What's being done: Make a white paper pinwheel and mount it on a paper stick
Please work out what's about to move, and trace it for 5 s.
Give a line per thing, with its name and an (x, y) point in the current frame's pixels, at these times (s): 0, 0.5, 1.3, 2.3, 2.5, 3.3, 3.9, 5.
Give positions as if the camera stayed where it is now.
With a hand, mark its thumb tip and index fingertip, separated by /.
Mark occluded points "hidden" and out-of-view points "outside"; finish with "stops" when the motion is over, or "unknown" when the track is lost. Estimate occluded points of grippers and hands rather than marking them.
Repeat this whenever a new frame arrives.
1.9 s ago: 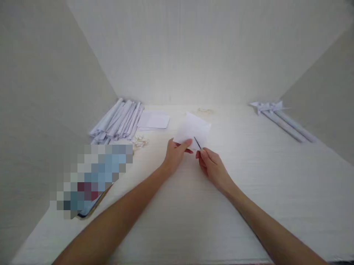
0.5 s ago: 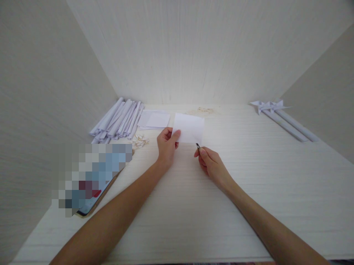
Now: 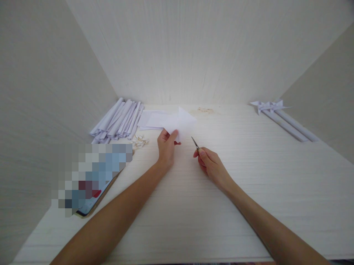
white paper square: (179, 122) (176, 122) (182, 123) (184, 124) (184, 124) (184, 123) (184, 123) (189, 126)
left hand: (179, 130)/(176, 131) (184, 130)/(185, 136) (189, 133)/(192, 138) (190, 134)/(192, 140) (190, 135)/(192, 140) (190, 134)/(191, 140) (190, 135)/(191, 139) (193, 138)/(193, 145)

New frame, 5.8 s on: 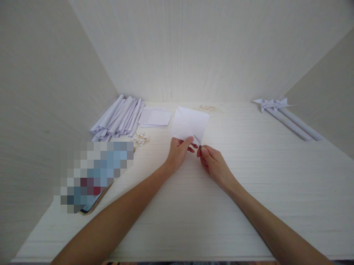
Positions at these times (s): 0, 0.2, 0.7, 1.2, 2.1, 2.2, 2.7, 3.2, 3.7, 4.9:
small metal thread snips: (200, 146) (200, 146) (200, 145) (201, 145) (201, 145) (201, 145) (201, 145) (201, 145) (201, 145) (219, 142)
right hand: (200, 146)/(198, 158) (200, 147)/(198, 158) (201, 147)/(197, 157) (201, 147)/(199, 158) (200, 146)/(199, 157) (200, 146)/(199, 157) (201, 147)/(199, 158) (201, 146)/(198, 157) (201, 146)/(198, 157) (204, 145)/(208, 147)

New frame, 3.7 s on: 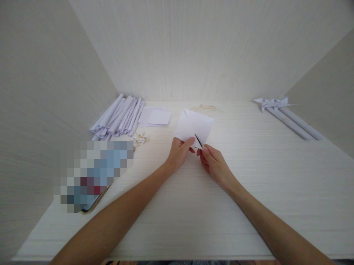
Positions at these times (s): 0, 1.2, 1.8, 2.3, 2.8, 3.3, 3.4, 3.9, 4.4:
white paper square: (194, 128) (190, 127) (188, 138) (183, 136) stops
small metal thread snips: (201, 144) (219, 142) (210, 143) stops
left hand: (196, 138)/(197, 146) (195, 138)/(194, 140) (198, 146)/(196, 149) (195, 142)/(192, 146) stops
right hand: (201, 145)/(198, 157) (204, 144)/(208, 147) (202, 147)/(206, 154) (199, 152)/(202, 152) stops

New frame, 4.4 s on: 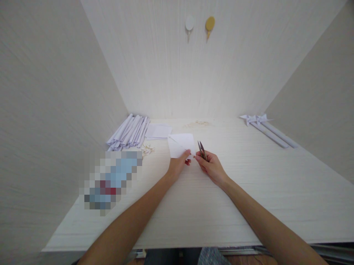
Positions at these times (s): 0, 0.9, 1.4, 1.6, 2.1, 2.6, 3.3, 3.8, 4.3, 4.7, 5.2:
white paper square: (181, 145) (183, 145) (184, 146) (184, 145) (176, 143) (173, 142) stops
small metal thread snips: (202, 151) (202, 149) (202, 149) (202, 149) (200, 153) (194, 154) stops
left hand: (191, 150)/(189, 154) (192, 151)/(193, 159) (193, 150)/(194, 158) (194, 150)/(194, 157) (187, 147)/(186, 147) (184, 146)/(184, 145) stops
right hand: (195, 156)/(196, 158) (196, 152)/(199, 160) (196, 151)/(199, 158) (196, 151)/(199, 159) (199, 149)/(193, 157) (193, 155)/(191, 162) stops

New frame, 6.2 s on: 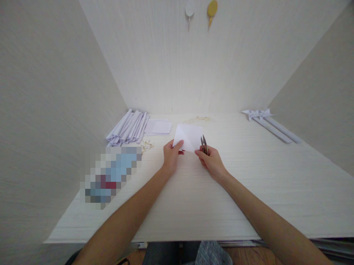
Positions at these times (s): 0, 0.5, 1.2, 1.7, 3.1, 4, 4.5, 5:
white paper square: (188, 138) (193, 143) (185, 138) (186, 139) (187, 139) (187, 139) (187, 139) (175, 135)
small metal thread snips: (205, 146) (216, 142) (202, 147) (203, 146) (204, 146) (203, 146) (204, 146) (197, 148)
left hand: (184, 141)/(183, 143) (198, 151)/(195, 148) (190, 144)/(188, 145) (192, 145)/(190, 146) (192, 145)/(190, 148) (193, 146)/(191, 148) (194, 147)/(191, 148) (184, 140)/(183, 143)
right hand: (194, 151)/(200, 153) (206, 141)/(212, 148) (193, 155)/(196, 155) (191, 152)/(199, 155) (192, 153)/(197, 154) (193, 149)/(200, 157) (193, 150)/(201, 157) (196, 146)/(193, 154)

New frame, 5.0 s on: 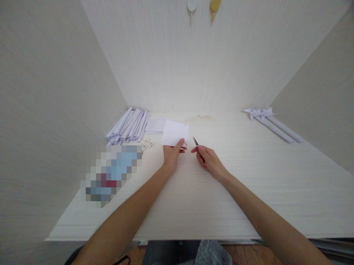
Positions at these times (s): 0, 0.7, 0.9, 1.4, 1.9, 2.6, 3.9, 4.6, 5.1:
white paper square: (175, 133) (176, 139) (176, 139) (177, 138) (177, 137) (182, 139) (188, 140) (182, 137) (180, 137)
small metal thread snips: (198, 147) (194, 149) (193, 149) (194, 150) (194, 149) (205, 144) (209, 144) (203, 146) (204, 145)
left hand: (184, 139)/(183, 141) (187, 140)/(186, 141) (187, 140)/(186, 141) (187, 140)/(186, 141) (187, 140)/(186, 140) (193, 143)/(191, 145) (194, 145)/(192, 143) (191, 142)/(188, 145) (189, 141)/(185, 142)
right hand: (197, 145)/(193, 153) (192, 150)/(192, 158) (192, 150)/(192, 158) (192, 151)/(192, 158) (192, 151)/(194, 159) (196, 147)/(198, 152) (199, 145)/(203, 150) (194, 150)/(196, 155) (194, 151)/(196, 153)

